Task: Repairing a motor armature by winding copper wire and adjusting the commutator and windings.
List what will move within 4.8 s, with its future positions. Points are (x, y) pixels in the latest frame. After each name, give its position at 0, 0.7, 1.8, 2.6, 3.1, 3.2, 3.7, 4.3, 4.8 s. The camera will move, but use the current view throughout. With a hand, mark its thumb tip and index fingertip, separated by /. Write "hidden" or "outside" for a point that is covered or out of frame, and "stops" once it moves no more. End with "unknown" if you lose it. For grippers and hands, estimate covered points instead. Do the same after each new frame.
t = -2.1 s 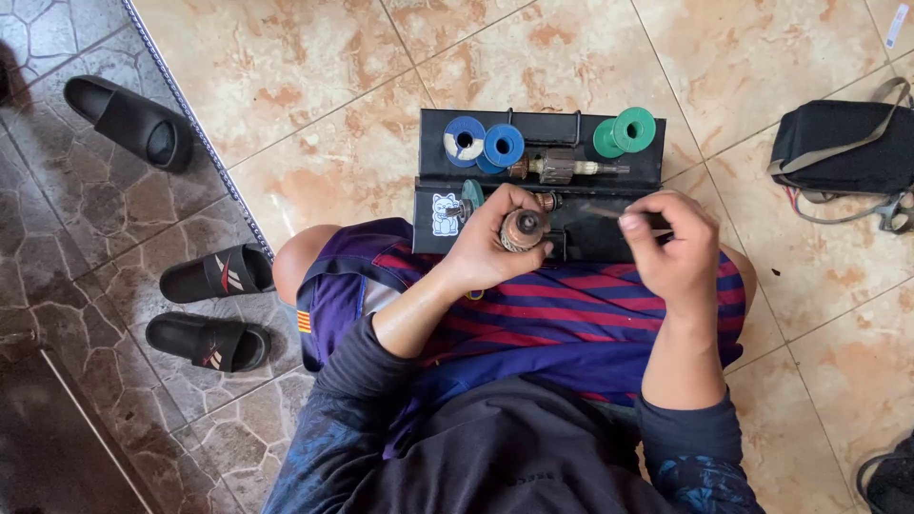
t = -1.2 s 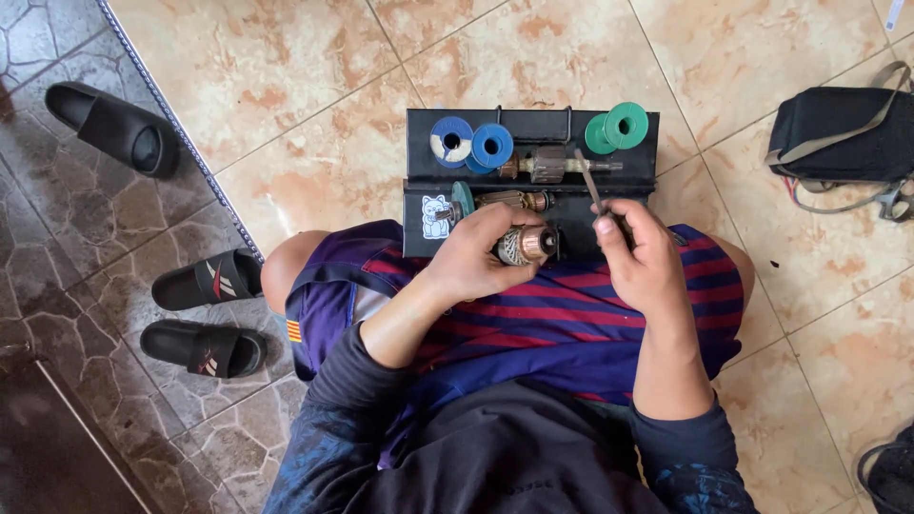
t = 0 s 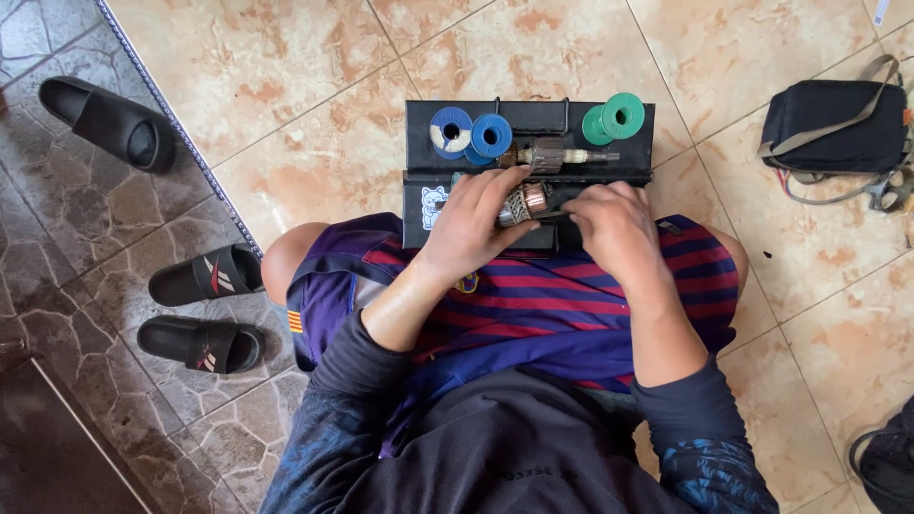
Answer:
short armature with copper commutator: (520, 206) (598, 202) (576, 217) (574, 232) stops
plain blue spool of copper wire: (490, 138) (490, 138) (490, 138) (490, 138) (497, 133) (505, 133) (520, 125) (475, 145) (470, 143)
blue wire spool with white label: (451, 131) (451, 131) (437, 127) (435, 131) (435, 137) (434, 137) (440, 132) (424, 129) (412, 131)
left hand: (535, 222)/(530, 163) (525, 197)/(498, 151) (451, 172)/(467, 144) (462, 149)/(448, 97) (444, 134)/(438, 92) (442, 133)/(436, 90) (435, 128)/(429, 89) (426, 122)/(416, 86) (423, 113)/(404, 90)
right hand: (574, 215)/(568, 209) (605, 226)/(613, 181) (587, 242)/(588, 190) (497, 156)/(482, 102) (503, 145)/(501, 93) (515, 144)/(511, 98) (529, 136)/(535, 86) (489, 169)/(473, 108) (513, 156)/(498, 108)

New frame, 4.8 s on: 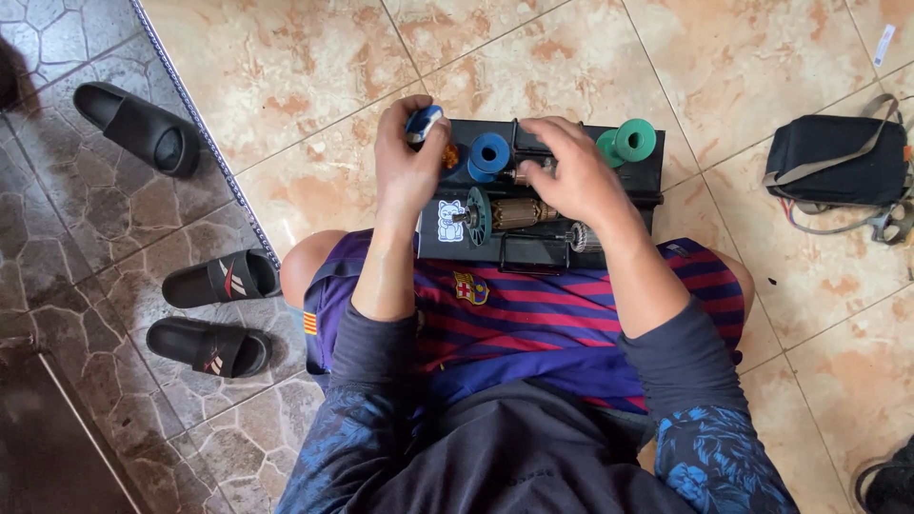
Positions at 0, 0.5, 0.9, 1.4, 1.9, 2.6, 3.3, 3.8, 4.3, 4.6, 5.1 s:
plain blue spool of copper wire: (488, 156) (496, 151) (492, 162) (493, 158) (549, 147) (553, 165) (558, 176) (557, 175) (553, 179) (548, 182) (559, 205)
blue wire spool with white label: (436, 140) (453, 144) (454, 144) (440, 139) (476, 155) (482, 131) stops
left hand: (447, 124)/(432, 104) (469, 145)/(447, 119) (468, 148)/(447, 120) (444, 129)/(426, 106) (491, 175)/(488, 129) (554, 188)/(551, 148) (570, 187)/(564, 145) (565, 187)/(565, 157) (565, 192)/(568, 156) (564, 192)/(565, 167) (550, 178)/(552, 177)
right hand: (527, 170)/(516, 125) (502, 167)/(492, 123) (502, 172)/(488, 133) (498, 171)/(485, 128) (559, 153)/(560, 111) (565, 187)/(589, 117) (569, 196)/(576, 139) (564, 201)/(575, 146) (556, 213)/(579, 144) (553, 220)/(578, 147) (568, 202)/(570, 161)

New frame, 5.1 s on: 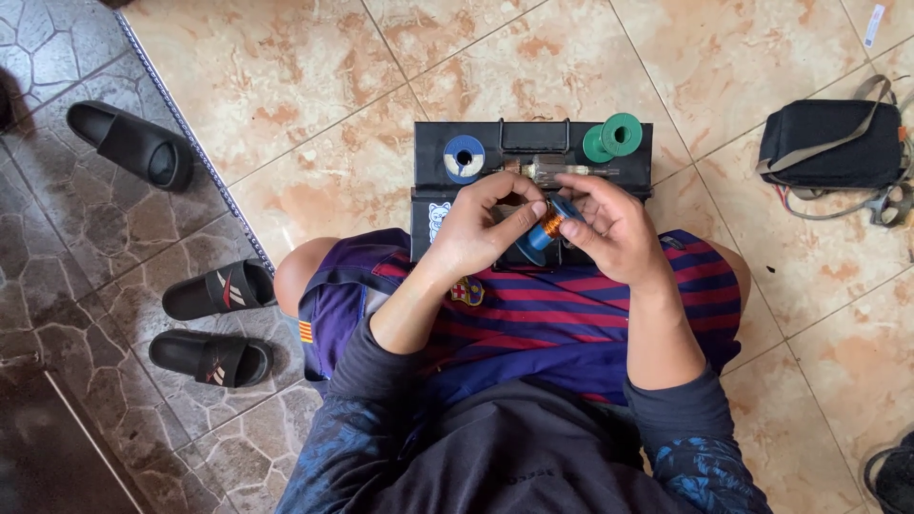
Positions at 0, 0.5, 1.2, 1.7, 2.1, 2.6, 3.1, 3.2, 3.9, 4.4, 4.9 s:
plain blue spool of copper wire: (550, 228) (556, 200) (505, 154) (494, 155) (525, 164) (584, 229) (588, 177) (570, 153) (486, 157) (496, 158) (496, 158)
left hand: (538, 209)/(541, 208) (504, 186)/(507, 190) (475, 172)/(481, 175) (469, 171)/(469, 172) (473, 171)/(479, 172) (441, 151)/(451, 151) (477, 172)/(485, 176) (462, 177)/(468, 176) (463, 164)/(468, 164) (496, 183)/(502, 186) (493, 176)/(500, 180)
right hand: (559, 225)/(559, 181) (552, 218)/(569, 168) (503, 176)/(508, 119) (495, 174)/(483, 120) (510, 181)/(523, 126) (567, 233)/(564, 200) (583, 170)/(589, 141) (563, 154)/(578, 110) (489, 173)/(477, 123) (539, 198)/(529, 152) (549, 203)/(537, 174)

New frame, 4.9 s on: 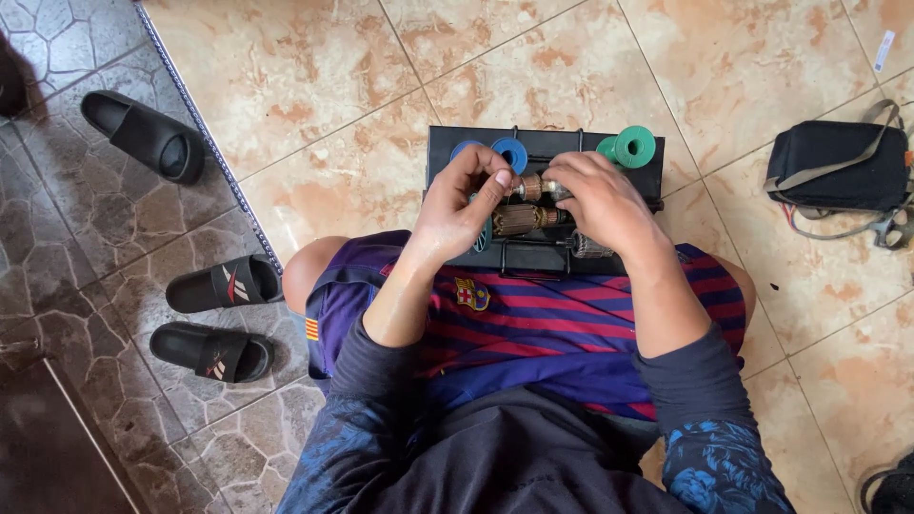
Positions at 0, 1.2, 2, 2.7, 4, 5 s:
long armature with cream shaft sleeves: (557, 187) (561, 200) (534, 206) (540, 215) (540, 212) (538, 206)
left hand: (506, 173)/(513, 177) (571, 235)/(570, 182) (545, 203)/(552, 195) (538, 189)/(551, 207) stops
right hand: (557, 205)/(547, 177) (531, 216)/(558, 181) (594, 195)/(580, 187) (575, 186)/(575, 184) (571, 185)/(567, 184) (566, 184)/(567, 194)

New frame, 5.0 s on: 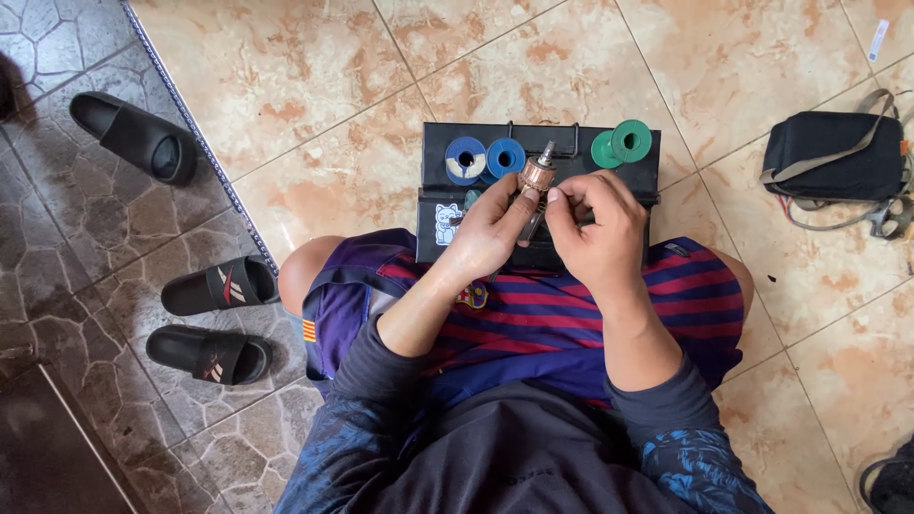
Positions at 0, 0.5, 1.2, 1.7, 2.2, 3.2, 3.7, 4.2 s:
long armature with cream shaft sleeves: (528, 208) (525, 206) (526, 202) (526, 203) (526, 204) (519, 206) (495, 189) (503, 192)
left hand: (535, 190)/(540, 204) (532, 191)/(532, 201) (532, 193)/(529, 163) (534, 192)/(530, 197) (536, 195)/(530, 202) (527, 182)/(533, 199) (496, 160)/(509, 173) (503, 162)/(515, 176)
right hand: (556, 186)/(558, 197) (545, 197)/(542, 197) (548, 185)/(538, 183) (552, 181)/(549, 182) (555, 181)/(554, 182) (544, 194)/(540, 194) (543, 216)/(542, 213) (532, 232)/(528, 227)

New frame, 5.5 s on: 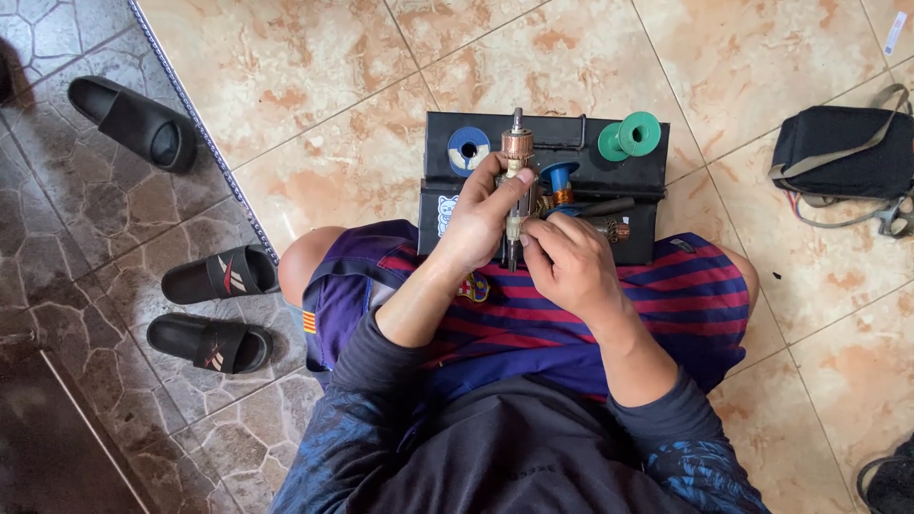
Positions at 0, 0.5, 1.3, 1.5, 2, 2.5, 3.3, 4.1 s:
long armature with cream shaft sleeves: (516, 193) (520, 192) (533, 199) (532, 203) (534, 211) (530, 209) stops
left hand: (527, 171)/(529, 167) (520, 188)/(529, 164) (532, 214)/(553, 178) (534, 214)/(547, 175) (549, 208)/(549, 190) (542, 190)/(543, 190) (543, 197)/(540, 201) (534, 191)/(537, 193)
right hand: (524, 231)/(518, 227) (525, 234)/(522, 226) (551, 211)/(545, 205) (549, 205)/(547, 198) (561, 184)/(565, 177) (555, 183)/(559, 180) (557, 179)/(559, 173) (547, 188)/(549, 182)

